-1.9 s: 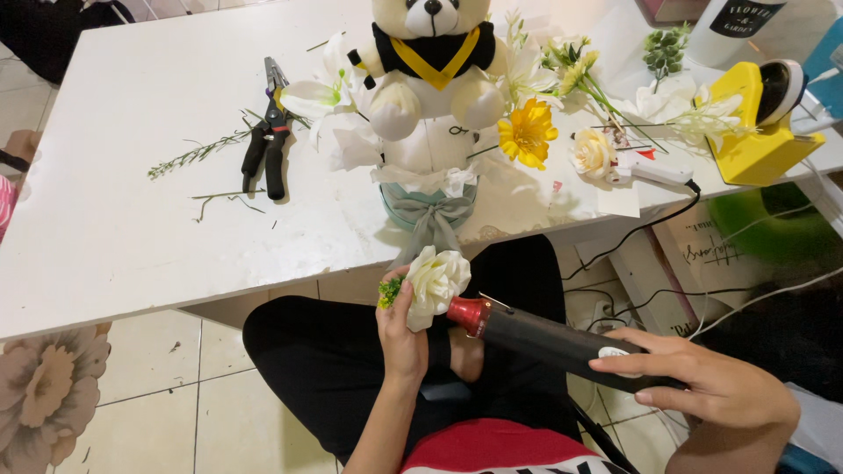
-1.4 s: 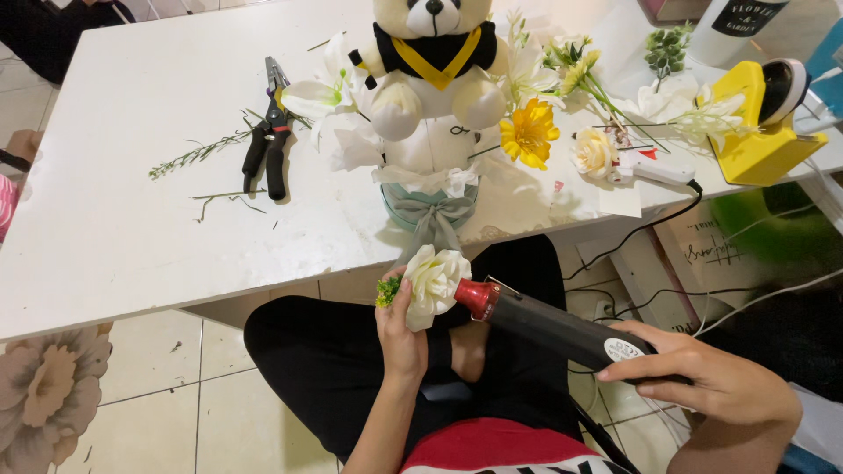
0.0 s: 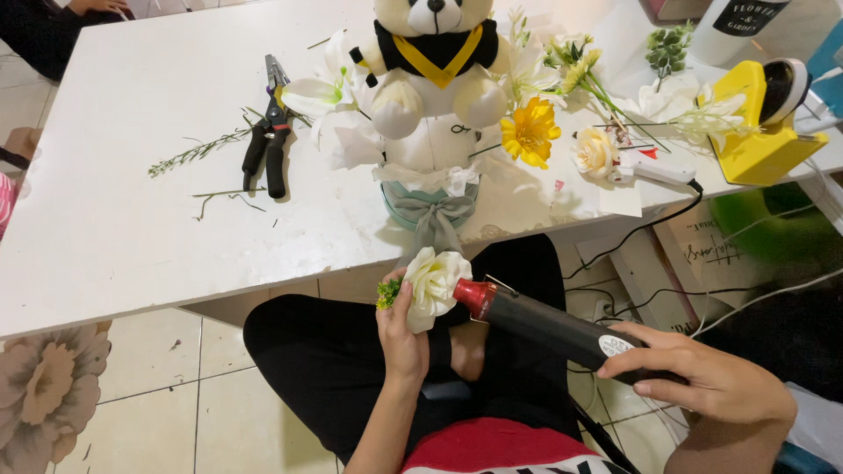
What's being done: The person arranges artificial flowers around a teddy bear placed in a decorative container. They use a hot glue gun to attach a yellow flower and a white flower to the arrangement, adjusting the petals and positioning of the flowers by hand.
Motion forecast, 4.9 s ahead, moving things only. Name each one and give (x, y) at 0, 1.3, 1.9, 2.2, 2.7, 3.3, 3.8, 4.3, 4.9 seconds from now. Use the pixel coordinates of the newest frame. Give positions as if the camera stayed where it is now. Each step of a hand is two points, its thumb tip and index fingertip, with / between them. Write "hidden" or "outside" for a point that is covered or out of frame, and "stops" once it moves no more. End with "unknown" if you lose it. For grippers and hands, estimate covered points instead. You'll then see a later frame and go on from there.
black heat gun with red nozzle: (562, 334) (562, 345) (558, 347) (558, 338) (557, 342) (603, 261) (559, 174) (557, 164) (568, 170)
white artificial rose with green sprig: (432, 286) (429, 283) (428, 285) (429, 286) (429, 285) (430, 283) (431, 285) (435, 293) (464, 290)
left hand: (406, 284)/(408, 271) (396, 282)/(406, 269) (394, 284)/(403, 270) (396, 284)/(404, 270) (395, 285)/(403, 271) (428, 289)/(406, 269) (438, 295)/(407, 270) (414, 279)/(412, 272) (444, 283)/(461, 295)
right hand: (638, 386)/(601, 380) (639, 391)/(603, 392) (635, 396)/(598, 391) (635, 394)/(597, 382) (632, 400)/(595, 388) (648, 329)/(620, 299) (558, 221)/(547, 192) (544, 210)/(545, 176) (450, 337)/(444, 321)

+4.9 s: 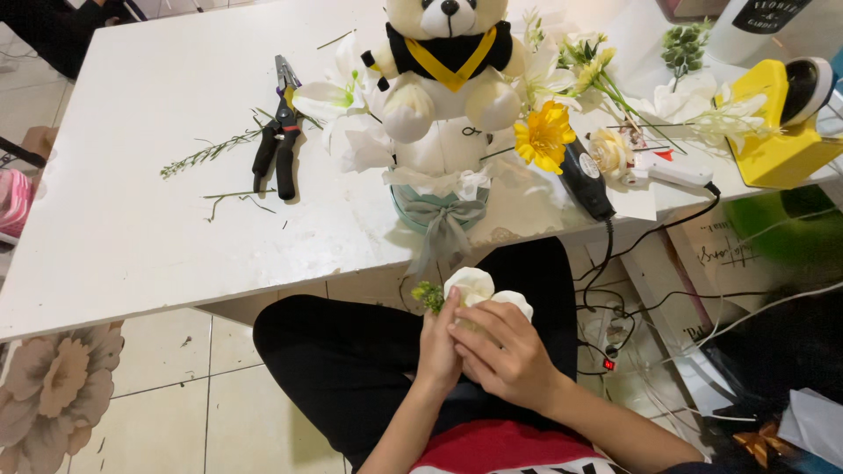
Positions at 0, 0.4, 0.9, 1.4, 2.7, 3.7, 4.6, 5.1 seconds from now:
white artificial rose with green sprig: (474, 295) (458, 305) (440, 300) (471, 341) (479, 327) (449, 310) (449, 310) (458, 312)
left hand: (454, 288)/(471, 300) (425, 285)/(458, 282) (406, 283)/(428, 266) (465, 302)/(482, 310) (461, 297)/(482, 300) (408, 282)/(442, 278) (427, 288)/(445, 294) (426, 286)/(451, 290)
right hand: (461, 343)/(455, 327) (459, 364)/(445, 350) (482, 369)/(475, 364) (464, 321)/(463, 287) (483, 364)/(484, 348) (455, 392)/(452, 382) (439, 380)/(430, 335) (459, 384)/(456, 373)

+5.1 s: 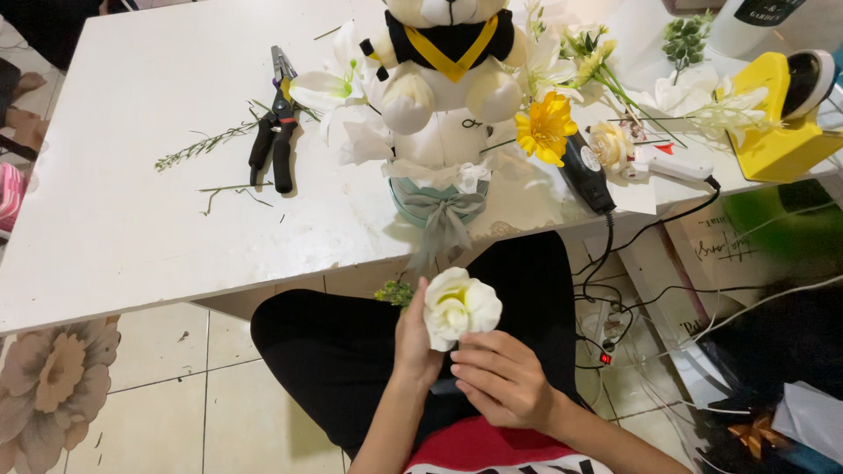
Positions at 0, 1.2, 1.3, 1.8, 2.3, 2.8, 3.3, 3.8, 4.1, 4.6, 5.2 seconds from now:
white artificial rose with green sprig: (457, 307) (473, 322) (470, 318) (460, 309) (486, 306) (470, 310) (468, 310) (462, 304) (463, 306) (472, 316) (480, 318)
left hand: (425, 281)/(450, 284) (450, 284)/(473, 300) (442, 280)/(464, 295) (427, 280)/(449, 286) (478, 299)/(501, 309) (461, 299)/(467, 288) (466, 302)/(465, 289) (439, 289)/(449, 280) (441, 288)/(451, 277) (470, 303)/(475, 294) (478, 312)/(482, 297)
right hand: (458, 378)/(455, 368) (480, 357)/(478, 291) (480, 360)/(474, 295) (480, 378)/(481, 359) (480, 347)/(475, 339) (477, 345)/(478, 314) (466, 368)/(464, 351) (475, 363)/(475, 360) (485, 348)/(485, 346) (476, 341)/(474, 321) (483, 332)/(479, 320)

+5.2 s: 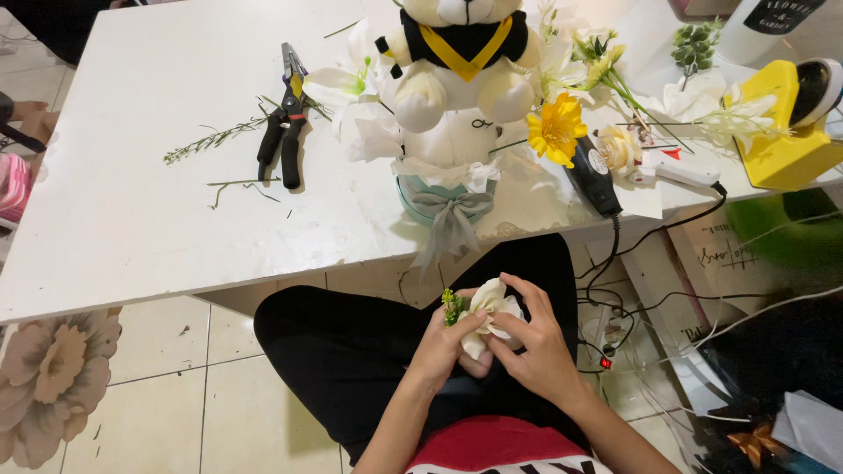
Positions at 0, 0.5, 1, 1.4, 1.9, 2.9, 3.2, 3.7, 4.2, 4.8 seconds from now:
left hand: (484, 310)/(488, 296) (482, 309)/(488, 296) (460, 297)/(461, 288) (463, 298)/(463, 289) (480, 310)/(483, 294) (493, 317)/(492, 302) (493, 316)/(492, 301) (475, 299)/(476, 286) (473, 307)/(457, 279) (483, 325)/(464, 288)
right hand: (489, 330)/(485, 318) (487, 334)/(518, 340) (489, 331)/(498, 333) (526, 329)/(512, 350) (509, 334)/(511, 331) (497, 325)/(499, 329) (496, 324)/(499, 328) (497, 333)/(507, 344) (493, 329)/(485, 323) (502, 318)/(502, 318)

